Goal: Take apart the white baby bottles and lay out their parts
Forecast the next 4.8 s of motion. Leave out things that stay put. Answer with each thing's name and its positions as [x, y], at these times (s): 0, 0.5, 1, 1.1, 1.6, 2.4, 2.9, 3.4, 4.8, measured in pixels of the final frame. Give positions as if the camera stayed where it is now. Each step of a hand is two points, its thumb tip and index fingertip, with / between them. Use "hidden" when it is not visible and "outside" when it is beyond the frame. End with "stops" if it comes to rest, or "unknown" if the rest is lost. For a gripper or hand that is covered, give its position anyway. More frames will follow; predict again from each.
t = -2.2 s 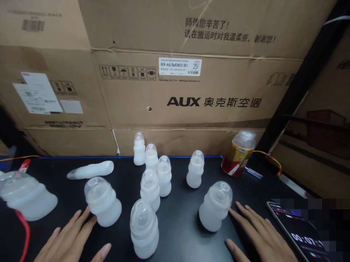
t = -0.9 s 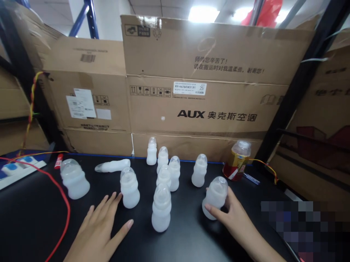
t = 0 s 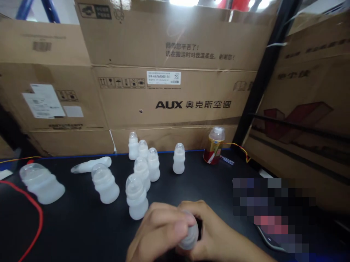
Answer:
white baby bottle body: [187, 240] [192, 222] [201, 228] [199, 228] [200, 218] [203, 211] [202, 209] [202, 208] [200, 194]
clear dome cap: [186, 225] [183, 203] [196, 194] [194, 194] [193, 195] [195, 188] [190, 193] [174, 195] [167, 230]
translucent screw ring: [188, 234] [189, 212] [199, 208] [197, 208] [197, 206] [199, 198] [195, 200] [182, 198] [178, 230]
right hand: [180, 261]/[175, 237] [183, 246]/[187, 228] [186, 244]/[183, 229] [186, 247]/[185, 239] [187, 227]/[189, 217] [190, 220]/[189, 212] [194, 214]/[197, 212] [194, 215]/[195, 212] [180, 237]/[177, 242]

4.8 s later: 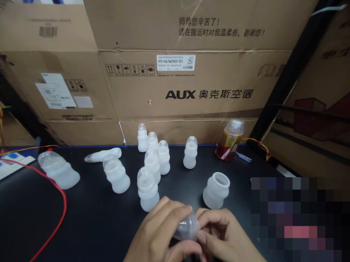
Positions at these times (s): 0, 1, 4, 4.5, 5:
clear dome cap: [182, 228] [164, 207] [164, 200] stops
translucent screw ring: [193, 228] [196, 212] [199, 199] stops
clear silicone nipple: hidden [181, 215] [184, 193] stops
white baby bottle body: [190, 157] [190, 157] hidden [210, 225] [212, 219]
clear dome cap: [192, 142] [192, 142] [237, 248] [208, 208] [209, 201]
translucent screw ring: [191, 148] [191, 148] hidden [209, 218] [211, 212]
left hand: [203, 248]/[193, 213] [177, 195]/[170, 207] outside/[291, 232] [228, 217]/[225, 204] [238, 236]/[223, 199]
right hand: [195, 235]/[191, 238] [195, 219]/[192, 222] unknown

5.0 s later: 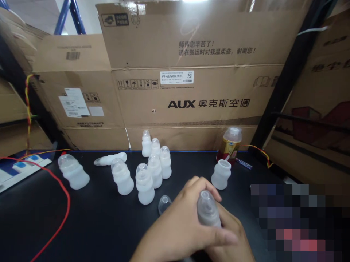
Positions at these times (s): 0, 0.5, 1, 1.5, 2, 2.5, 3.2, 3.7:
white baby bottle body: [211, 224] [213, 221] [210, 219] [211, 212] [221, 227] [220, 218] [225, 217] [226, 226]
clear dome cap: [207, 204] [197, 193] [186, 189] [182, 222] hidden hidden hidden hidden
translucent screw ring: [209, 215] [207, 207] [216, 205] [220, 204] [221, 223] [218, 209] [217, 209] hidden
left hand: [229, 234]/[217, 201] [222, 199]/[205, 190] [199, 192]/[189, 176] [184, 224]/[189, 207] [232, 243]/[244, 215] [239, 219]/[217, 204] [240, 232]/[221, 203] [227, 183]/[209, 197]
right hand: [200, 222]/[198, 220] [200, 219]/[204, 224] [200, 210]/[207, 196] [203, 209]/[212, 206] [205, 221]/[204, 210] [209, 214]/[208, 214] [208, 217]/[207, 215] [209, 219]/[209, 212]

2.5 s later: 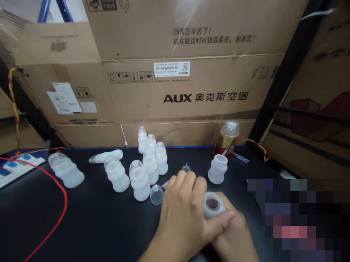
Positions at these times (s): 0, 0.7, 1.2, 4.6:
white baby bottle body: [213, 215] [218, 213] [219, 222] [224, 203]
translucent screw ring: [213, 205] [212, 205] hidden [187, 177]
capped white baby bottle: [139, 180] [139, 180] [139, 180] [179, 205]
left hand: [233, 214]/[212, 200] [234, 227]/[215, 199] [221, 178]/[204, 192] [189, 190]/[179, 194]
right hand: [203, 209]/[202, 209] [202, 212]/[202, 210] [204, 214]/[204, 207] [178, 229]/[174, 203]

